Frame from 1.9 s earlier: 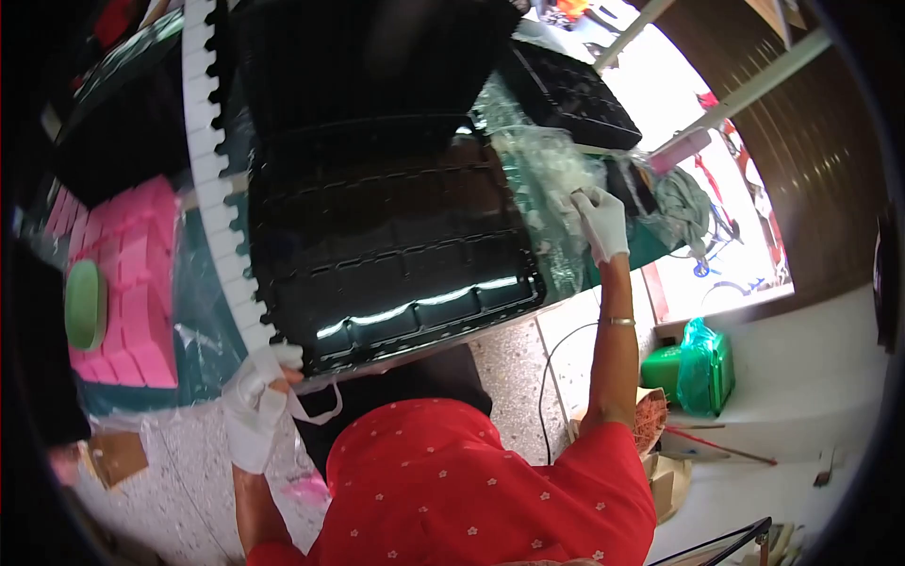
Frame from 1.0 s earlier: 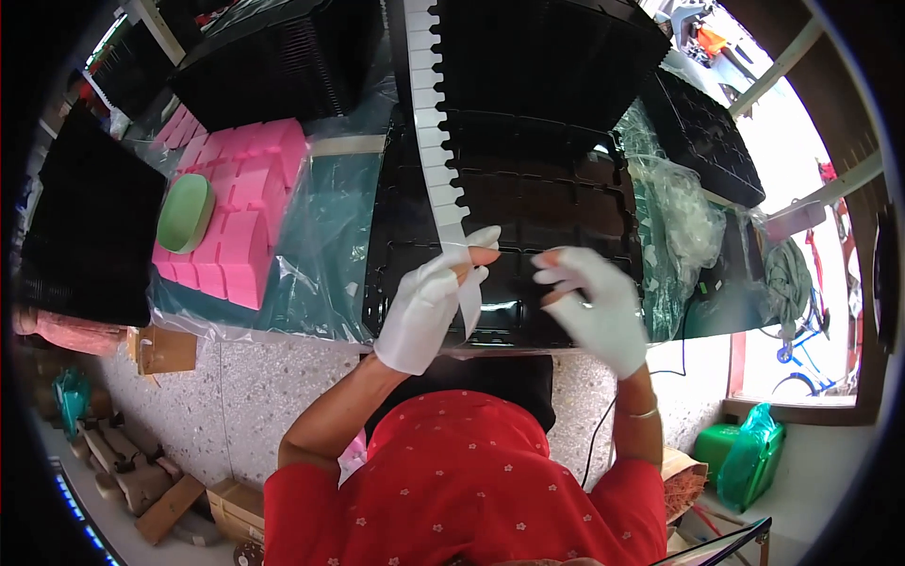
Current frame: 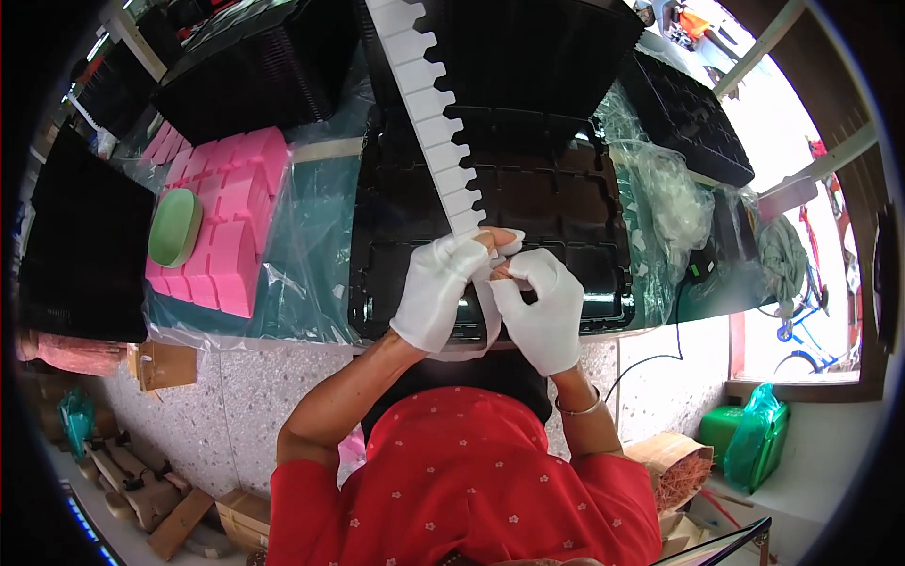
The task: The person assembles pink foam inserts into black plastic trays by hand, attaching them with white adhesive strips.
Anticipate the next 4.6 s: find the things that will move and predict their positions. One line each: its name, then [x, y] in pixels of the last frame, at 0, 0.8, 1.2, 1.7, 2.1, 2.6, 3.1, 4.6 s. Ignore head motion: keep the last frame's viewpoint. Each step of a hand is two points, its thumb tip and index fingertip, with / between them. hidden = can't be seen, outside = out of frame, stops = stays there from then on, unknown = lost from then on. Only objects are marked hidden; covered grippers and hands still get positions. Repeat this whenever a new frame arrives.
long white notched adhesive strip: [431, 127] [512, 142] [527, 130] [524, 119] [537, 128] [540, 128] [532, 130] [261, 152]
small white adhesive tab: [498, 260] [590, 286] [585, 279] [593, 280] [589, 280] [585, 279] [581, 278] hidden
left hand: [481, 245]/[503, 241] [531, 327]/[540, 326] [557, 316]/[548, 319] [569, 318]/[562, 300] [570, 322]/[562, 305] [564, 323]/[557, 312] [552, 328]/[545, 316] [290, 282]/[283, 278]
right hand: [496, 279]/[504, 268] [601, 289]/[603, 283] [596, 279]/[600, 277] [605, 285]/[603, 279] [606, 294]/[601, 281] [603, 294]/[598, 280] [594, 289]/[597, 278] [644, 227]/[649, 214]

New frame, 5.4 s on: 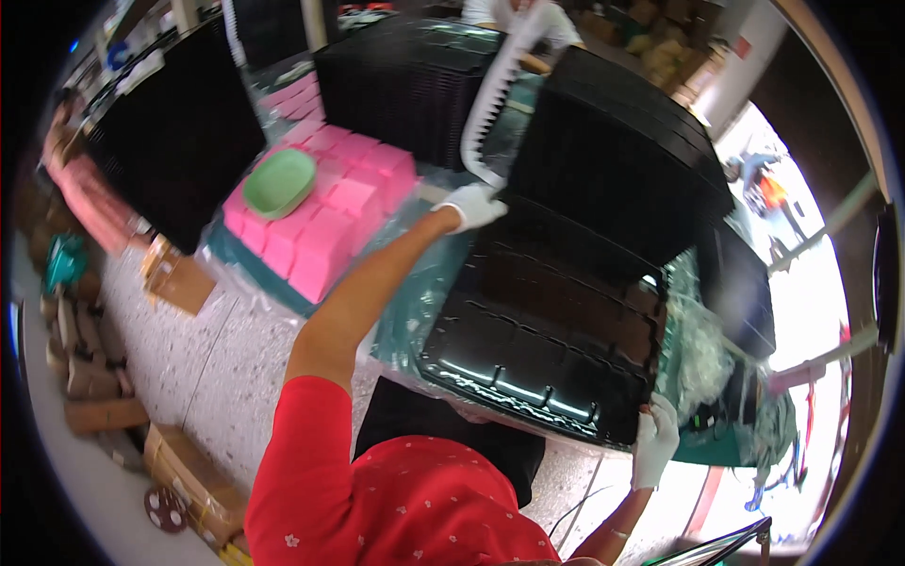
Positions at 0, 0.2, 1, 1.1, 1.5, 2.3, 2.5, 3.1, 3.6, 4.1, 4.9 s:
long white notched adhesive strip: [488, 106] [528, 130] stops
green plastic bowl: [279, 183] [279, 183] [301, 184] [300, 190] [416, 181] [405, 188] [691, 254] [779, 463] [783, 456] [759, 453] [759, 453]
left hand: [503, 205]/[498, 187] [462, 249]/[455, 236] [274, 211]/[277, 209] [272, 221]/[276, 215] [347, 211]/[350, 197] [311, 326]/[316, 308] [306, 320]/[313, 302] [373, 314]/[383, 297] [457, 348]/[473, 331] [520, 374]/[536, 358] [309, 222]/[301, 219]
right hand: [645, 415]/[646, 409] [645, 397]/[645, 394] [349, 216]/[368, 203] [342, 217]/[360, 210] [452, 186]/[443, 196] [474, 205]/[454, 211] [686, 299]/[656, 289] [732, 476]/[733, 470] [739, 472]/[736, 470] [714, 523]/[709, 518] [619, 401]/[612, 376]

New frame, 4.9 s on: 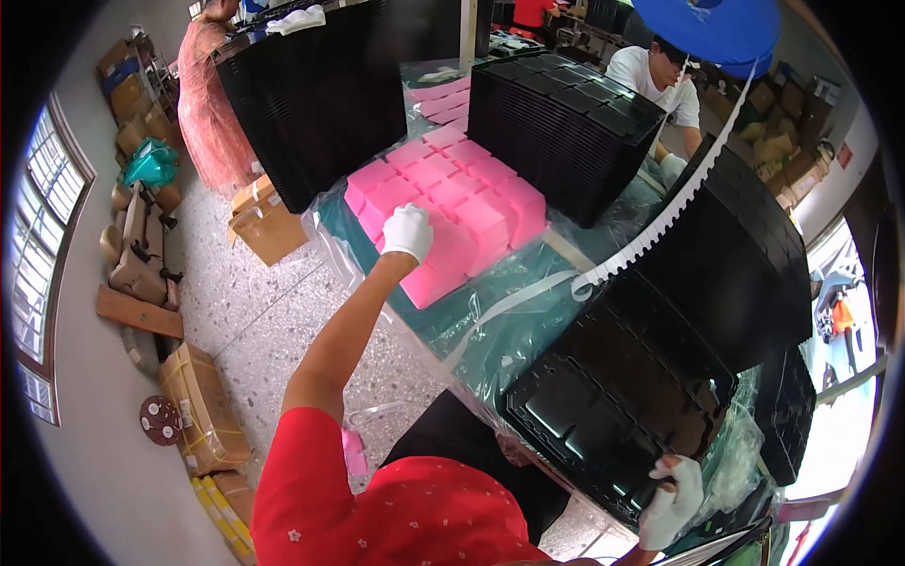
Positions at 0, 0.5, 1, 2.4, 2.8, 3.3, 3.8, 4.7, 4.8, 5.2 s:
pink foam insert sheet: [445, 195] [446, 199] [450, 200] [656, 307] [689, 423] [633, 405] [626, 404] [644, 392] stops
left hand: [427, 225]/[420, 219] [417, 212]/[415, 212] [424, 196]/[428, 196] [562, 317]/[563, 319] [626, 394]/[613, 395] [585, 341]/[574, 345] [581, 339]/[568, 336] [592, 327]/[583, 322] [592, 327]/[582, 321] [584, 323]/[574, 317]
right hand: [668, 483]/[666, 460] [599, 457]/[607, 443] [570, 435]/[562, 401] [716, 370]/[704, 375] [744, 467]/[750, 468] [706, 438]/[705, 444] [672, 424]/[689, 421] [700, 417]/[700, 421] stops

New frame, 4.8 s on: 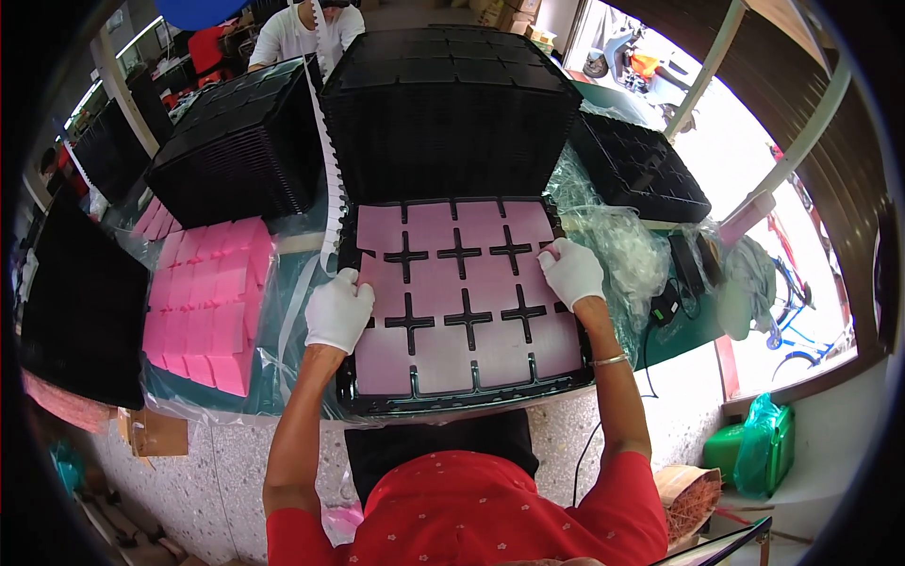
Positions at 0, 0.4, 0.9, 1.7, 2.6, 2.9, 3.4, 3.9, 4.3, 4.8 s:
left hand: [365, 286]/[358, 287] [357, 288]/[349, 290] [361, 289]/[355, 289] [361, 288]/[356, 287] [357, 290]/[352, 290] [355, 292]/[350, 290] [353, 287]/[349, 285] [350, 290]/[346, 286] [350, 292]/[347, 288] [352, 294]/[341, 277]
right hand: [544, 253]/[549, 255] [542, 250]/[550, 249] [558, 260]/[561, 240] [555, 259]/[558, 241] [551, 259]/[555, 242] [552, 261]/[555, 243] [551, 258]/[558, 237] [551, 260]/[555, 240] [550, 263]/[554, 243] [567, 264]/[577, 241]

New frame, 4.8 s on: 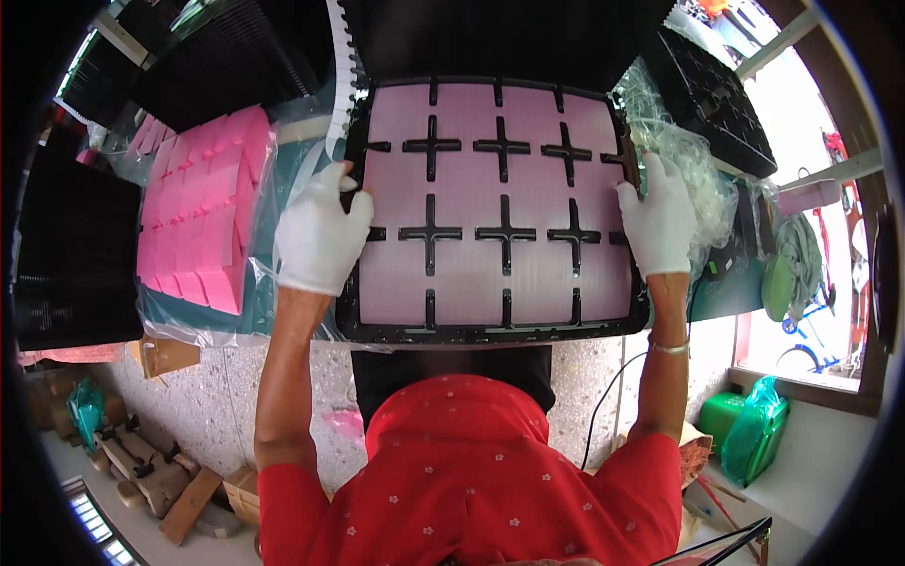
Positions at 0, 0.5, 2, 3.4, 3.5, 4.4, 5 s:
left hand: [358, 193]/[346, 171] [433, 266]/[396, 214] [435, 347]/[404, 275] [434, 164]/[382, 134] [443, 163]/[397, 128] [441, 149]/[406, 113] [360, 244]/[343, 238]
right hand: [629, 184]/[645, 161] [567, 243]/[586, 206] [564, 322]/[585, 278] [570, 140]/[588, 122] [551, 144]/[567, 122] [620, 247]/[638, 228] [638, 250]/[647, 233]

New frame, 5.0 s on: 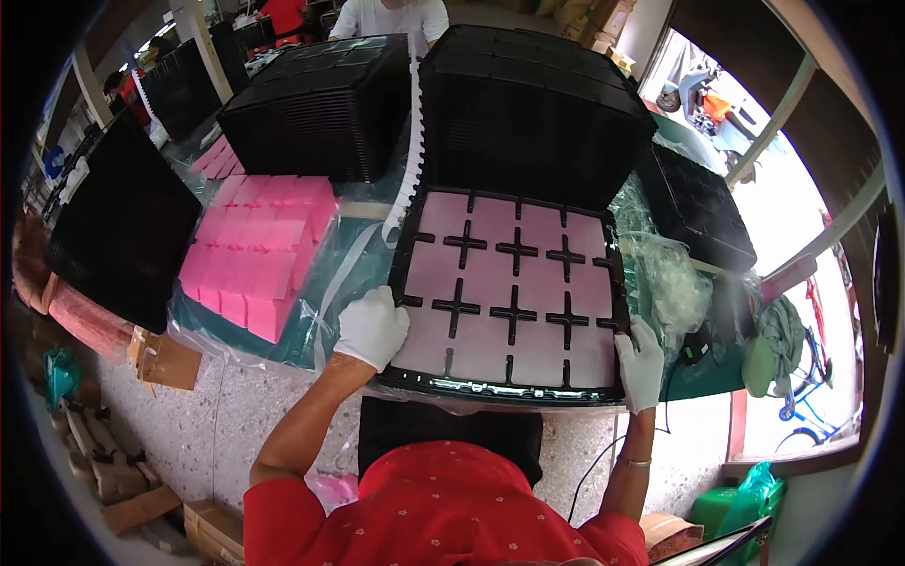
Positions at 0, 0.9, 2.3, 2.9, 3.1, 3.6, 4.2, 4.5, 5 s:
long white notched adhesive strip: [416, 141] [416, 141] [416, 141] [416, 141] [416, 141] [416, 141] [395, 187] [425, 199] [415, 190]
pink foam insert sheet: [509, 283] [497, 268] hidden hidden hidden hidden hidden hidden hidden
black plastic tray: [512, 293] [503, 283] [537, 47] [534, 55] [532, 65] [532, 65] [532, 65] [532, 65] hidden
small white adhesive tab: hidden hidden hidden hidden hidden hidden hidden [448, 318] [469, 368]
left hand: [398, 308]/[384, 301] [376, 295]/[370, 270] [414, 71]/[421, 61] [421, 74]/[425, 64] [416, 76]/[412, 64] [343, 255]/[342, 236] [399, 299]/[423, 291] [431, 316]/[447, 306] [432, 304]/[439, 300]
right hand: [621, 336]/[630, 323] [616, 267]/[626, 237] [643, 108]/[638, 107] [641, 112]/[638, 111] [663, 114]/[660, 115] [574, 328]/[570, 317] [418, 340]/[426, 318] [440, 340]/[447, 331] [484, 364]/[493, 369]

